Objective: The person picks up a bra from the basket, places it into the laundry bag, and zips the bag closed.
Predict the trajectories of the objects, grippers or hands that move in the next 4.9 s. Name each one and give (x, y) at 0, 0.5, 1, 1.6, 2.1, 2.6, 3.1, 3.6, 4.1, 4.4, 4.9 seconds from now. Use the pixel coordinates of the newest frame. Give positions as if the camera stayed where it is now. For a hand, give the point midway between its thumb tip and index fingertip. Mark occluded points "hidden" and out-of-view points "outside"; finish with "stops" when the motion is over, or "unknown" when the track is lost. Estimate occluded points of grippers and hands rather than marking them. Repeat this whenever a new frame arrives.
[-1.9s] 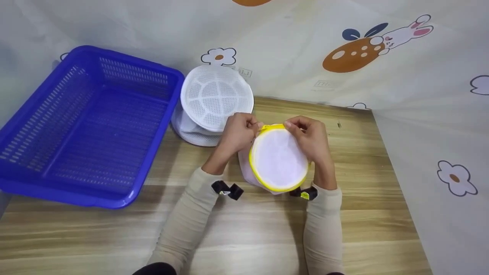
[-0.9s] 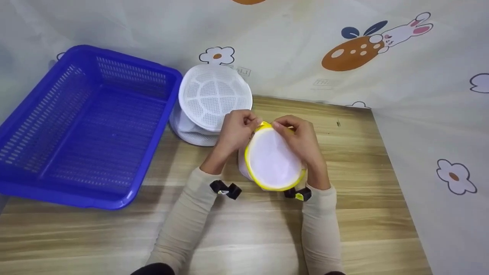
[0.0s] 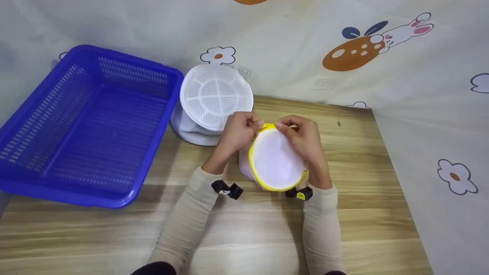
white mesh laundry bag with yellow zipper: (275, 157) (276, 157) (277, 156) (278, 155) (278, 155) (279, 154) (279, 152) (280, 151) stops
right hand: (274, 127) (275, 126) (278, 126) (281, 125) (280, 124) (283, 124) (286, 123) stops

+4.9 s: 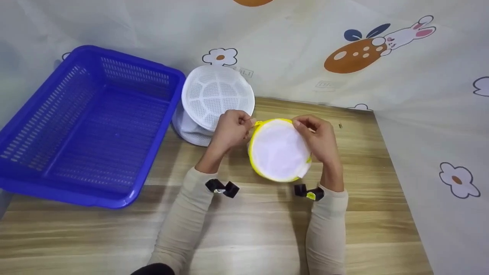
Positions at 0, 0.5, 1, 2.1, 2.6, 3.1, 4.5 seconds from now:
right hand: (291, 125) (274, 126) (273, 128) (278, 127) (278, 126) (282, 125) (287, 121)

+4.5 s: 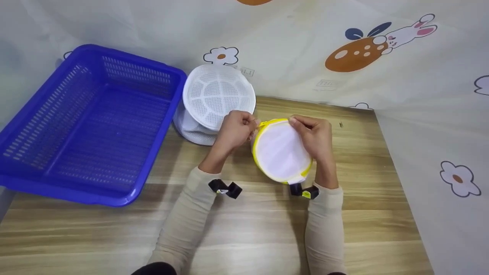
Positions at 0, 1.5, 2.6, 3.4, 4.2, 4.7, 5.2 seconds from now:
right hand: (288, 120) (290, 119) (282, 118) (275, 123) (279, 121) (282, 120) (284, 119)

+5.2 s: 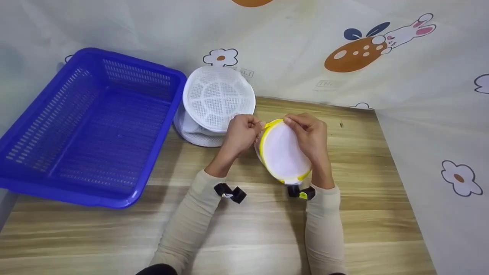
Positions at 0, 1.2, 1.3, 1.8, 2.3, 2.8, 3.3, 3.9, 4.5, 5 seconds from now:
white mesh laundry bag with yellow zipper: (284, 151) (287, 149) (287, 149) (288, 148) (289, 147) (289, 146) (289, 145) (289, 144) (289, 143) (285, 149)
right hand: (284, 120) (292, 117) (293, 117) (295, 116) (298, 114) (299, 114) (301, 113) (304, 113) (300, 112) (278, 120)

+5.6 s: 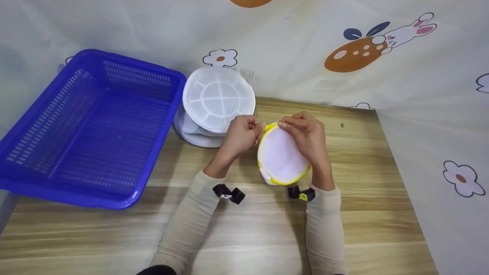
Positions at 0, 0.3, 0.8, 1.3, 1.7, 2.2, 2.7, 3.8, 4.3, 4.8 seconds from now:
right hand: (278, 125) (279, 124) (279, 125) (281, 124) (282, 123) (284, 123) (286, 122) (290, 121) (294, 119) (294, 118)

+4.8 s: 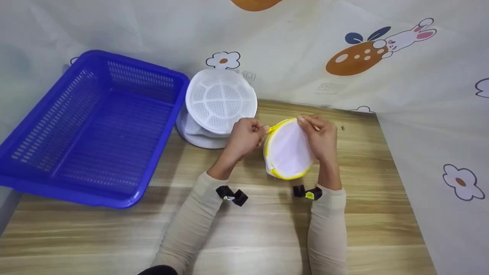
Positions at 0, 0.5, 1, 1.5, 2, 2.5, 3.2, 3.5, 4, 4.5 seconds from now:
right hand: (296, 120) (297, 120) (299, 119) (299, 119) (300, 119) (305, 118) (307, 116) (308, 116) (307, 116) (298, 117)

